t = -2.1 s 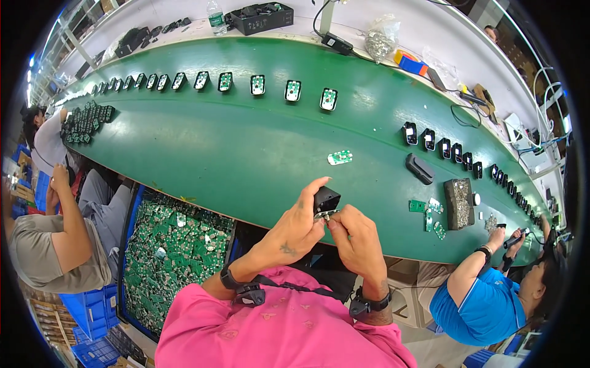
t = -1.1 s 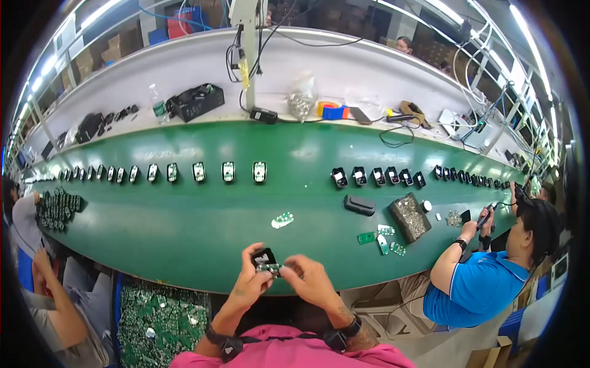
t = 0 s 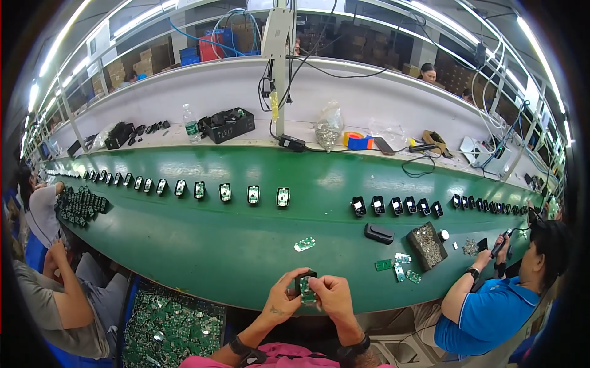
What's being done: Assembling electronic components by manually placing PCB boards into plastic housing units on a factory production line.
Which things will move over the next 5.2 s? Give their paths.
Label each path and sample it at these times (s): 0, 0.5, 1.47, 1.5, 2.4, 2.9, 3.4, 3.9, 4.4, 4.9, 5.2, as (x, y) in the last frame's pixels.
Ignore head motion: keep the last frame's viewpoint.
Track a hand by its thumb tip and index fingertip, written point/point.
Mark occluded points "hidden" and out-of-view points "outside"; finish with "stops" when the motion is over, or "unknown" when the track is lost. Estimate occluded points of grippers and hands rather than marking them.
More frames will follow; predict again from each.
black plastic housing: (305, 283) (297, 268) (297, 268) (297, 267) (306, 197) (295, 199) stops
green circuit board: (308, 290) (302, 270) (297, 266) (296, 266) (306, 196) (296, 198) stops
black plastic housing: (358, 206) (358, 206) (358, 206) (358, 206) (358, 206) (345, 210) (266, 264) (273, 270) (279, 275) (287, 280) (292, 281)
green circuit board: (304, 244) (304, 244) (304, 244) (304, 244) (304, 244) (304, 244) (302, 245) (309, 290) (294, 286) stops
left hand: (308, 297)/(307, 271) (296, 286)/(298, 262) (296, 278)/(300, 266) (297, 278)/(300, 266) (299, 197)/(298, 189) (300, 208)/(294, 196) (271, 274)/(263, 258) (282, 285)/(277, 261) (291, 295)/(287, 263) (296, 293)/(295, 270) (299, 294)/(297, 271)
right hand: (311, 281)/(311, 290) (311, 278)/(312, 284) (308, 278)/(311, 266) (307, 277)/(310, 265) (334, 254)/(344, 248) (343, 221)/(352, 223) (306, 250)/(316, 236) (320, 292)/(322, 287) (307, 284)/(307, 277) (307, 284)/(311, 277) (297, 291)/(295, 287)

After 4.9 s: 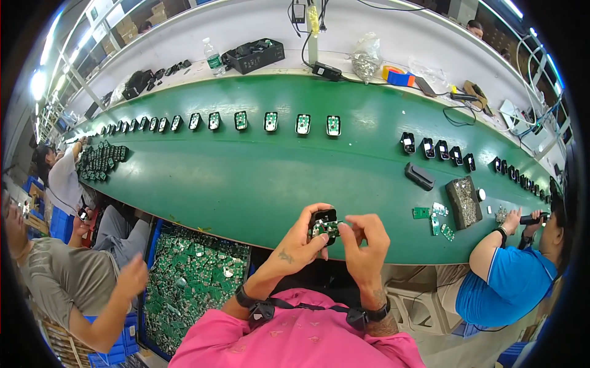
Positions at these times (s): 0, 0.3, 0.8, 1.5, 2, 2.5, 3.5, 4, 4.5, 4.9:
black plastic housing: (323, 222) (329, 223) (327, 222) (329, 228) (327, 220) (336, 224) (350, 223) (362, 226) (359, 221) (349, 222)
green circuit board: (325, 229) (325, 231) (331, 231) (331, 235) (329, 227) (331, 234) (356, 235) (355, 235) (356, 226) (347, 221)
left hand: (328, 236)/(328, 208) (331, 237)/(330, 209) (324, 240)/(321, 207) (323, 244)/(322, 210) (325, 233)/(323, 204) (312, 212)/(328, 208) (334, 220)/(337, 203) (345, 232)/(350, 205) (339, 231)/(346, 205) (335, 224)/(338, 205)
right hand: (341, 226)/(346, 217) (330, 233)/(328, 228) (339, 238)/(340, 238) (338, 242)/(340, 241) (336, 233)/(337, 231) (339, 231)/(339, 232) (364, 220)/(357, 235) (354, 235)/(353, 239) (357, 229)/(357, 229) (353, 227)/(358, 227)

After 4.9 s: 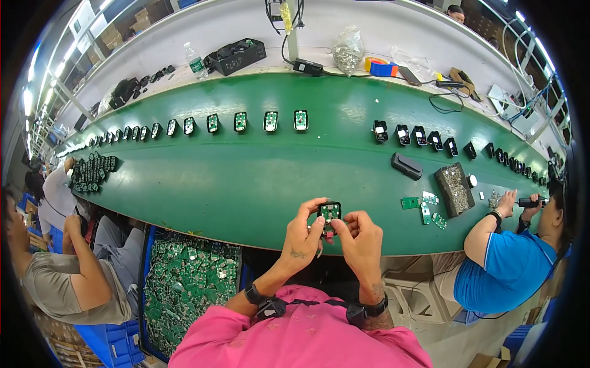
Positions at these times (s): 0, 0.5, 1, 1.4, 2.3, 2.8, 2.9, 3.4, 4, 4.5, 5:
black plastic housing: (329, 217) (327, 216) (317, 211) (315, 213) (326, 120) stops
green circuit board: (329, 216) (327, 214) (317, 210) (314, 211) (327, 119) stops
black plastic housing: (380, 131) (380, 131) (380, 131) (380, 131) (380, 131) (376, 130) (377, 134) (338, 193) (322, 195) (331, 202) (349, 202)
green circuit board: (409, 202) (409, 202) (409, 202) (409, 202) (409, 202) (409, 202) (409, 202) (407, 202) (351, 228) (339, 227) (340, 224)
left hand: (321, 220)/(323, 200) (323, 219)/(326, 201) (320, 217)/(325, 200) (320, 219)/(325, 203) (318, 119)/(319, 112) (330, 153)/(327, 143) (329, 174)/(330, 166) (314, 191)/(327, 192) (320, 203)/(322, 193) (312, 202)/(325, 200) (319, 205)/(332, 202)
right hand: (339, 222)/(344, 221) (336, 215)/(336, 202) (333, 213)/(334, 201) (330, 214)/(332, 198) (339, 208)/(346, 199) (367, 142)/(379, 144) (369, 145)/(376, 150) (391, 204)/(409, 199) (373, 224)/(363, 233) (356, 224)/(345, 231) (356, 221)/(345, 229)

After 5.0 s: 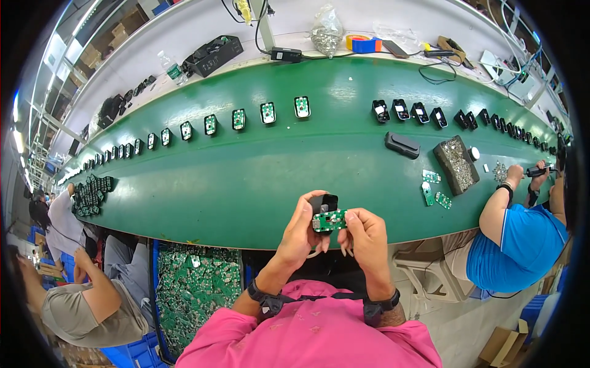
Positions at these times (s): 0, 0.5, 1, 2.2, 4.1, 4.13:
black plastic housing: (324, 207) (320, 206) (316, 208) (317, 220) (284, 243) (278, 238)
green circuit board: (330, 221) (322, 215) (321, 218) (323, 223) (307, 233) (302, 231)
left hand: (308, 202)/(323, 196) (318, 222)/(310, 187) (319, 225)/(313, 188) (319, 227)/(320, 192) (317, 234)/(322, 211) (310, 232)/(315, 208)
right hand: (350, 213)/(340, 222) (340, 216)/(340, 210) (336, 219)/(332, 218) (332, 227)/(334, 228) (329, 229)/(334, 235) (325, 226)/(330, 231)

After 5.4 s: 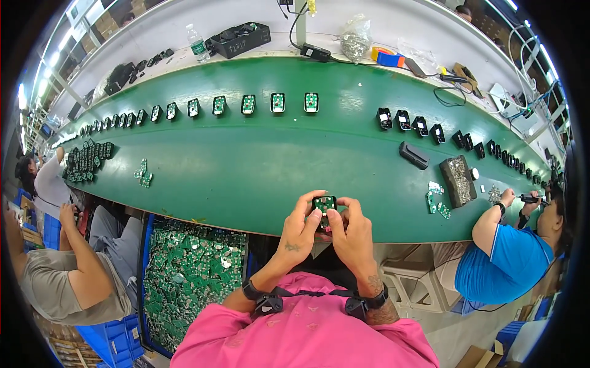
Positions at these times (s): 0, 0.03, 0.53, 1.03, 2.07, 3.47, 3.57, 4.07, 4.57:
black plastic housing: (324, 210) (324, 210) (324, 206) (327, 208) (333, 200) (322, 106) stops
green circuit board: (324, 208) (324, 208) (327, 207) (327, 207) (333, 199) (322, 105) stops
black plastic housing: (383, 119) (383, 119) (383, 119) (383, 119) (383, 119) (387, 131) (392, 142) (415, 181) (404, 182)
green circuit board: (431, 202) (431, 202) (431, 202) (431, 202) (431, 202) (429, 206) (431, 205) (397, 194) (388, 198)
left hand: (318, 213)/(322, 194) (318, 212)/(322, 194) (320, 209)/(320, 187) (317, 207)/(321, 190) (327, 197)/(329, 185) (380, 147)/(371, 120) (383, 160)/(374, 130) (378, 200)/(395, 167) (374, 201)/(385, 163)
right hand: (330, 212)/(339, 207) (330, 212)/(339, 206) (334, 218)/(343, 225) (332, 218)/(338, 227) (338, 198)/(339, 182) (424, 214)/(429, 216) (427, 211)/(429, 214) (412, 184)/(404, 199) (404, 188)/(396, 204)

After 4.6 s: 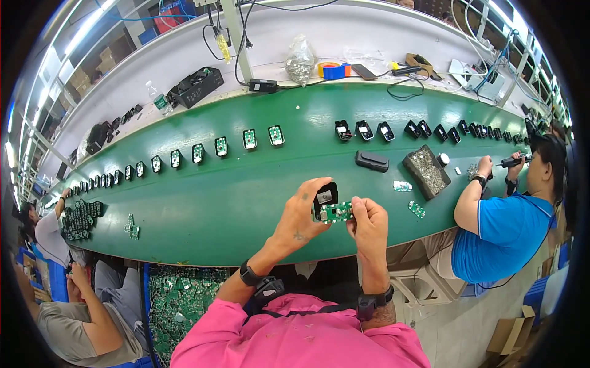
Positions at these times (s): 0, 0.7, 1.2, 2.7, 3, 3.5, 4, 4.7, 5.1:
black plastic housing: (324, 198) (325, 201) (325, 200) (315, 214) (312, 217) (303, 219) (308, 232) (301, 238) (291, 241)
green circuit board: (336, 213) (333, 219) (332, 219) (311, 224) (311, 227) (290, 233) (290, 250) (292, 246) (280, 251)
left hand: (329, 218)/(329, 179) (330, 219)/(329, 182) (330, 221)/(329, 183) (318, 224)/(317, 198) (317, 229)/(314, 202) (310, 236)/(307, 204) (308, 253)/(319, 213) (306, 251)/(311, 221) (309, 258)/(305, 224)
right hand: (355, 197)/(350, 216) (352, 199)/(346, 218) (351, 200)/(346, 218) (324, 217)/(328, 216) (319, 226)/(319, 223) (322, 237)/(324, 236) (327, 249)/(330, 247) (317, 242)/(320, 242) (319, 238)/(322, 242)

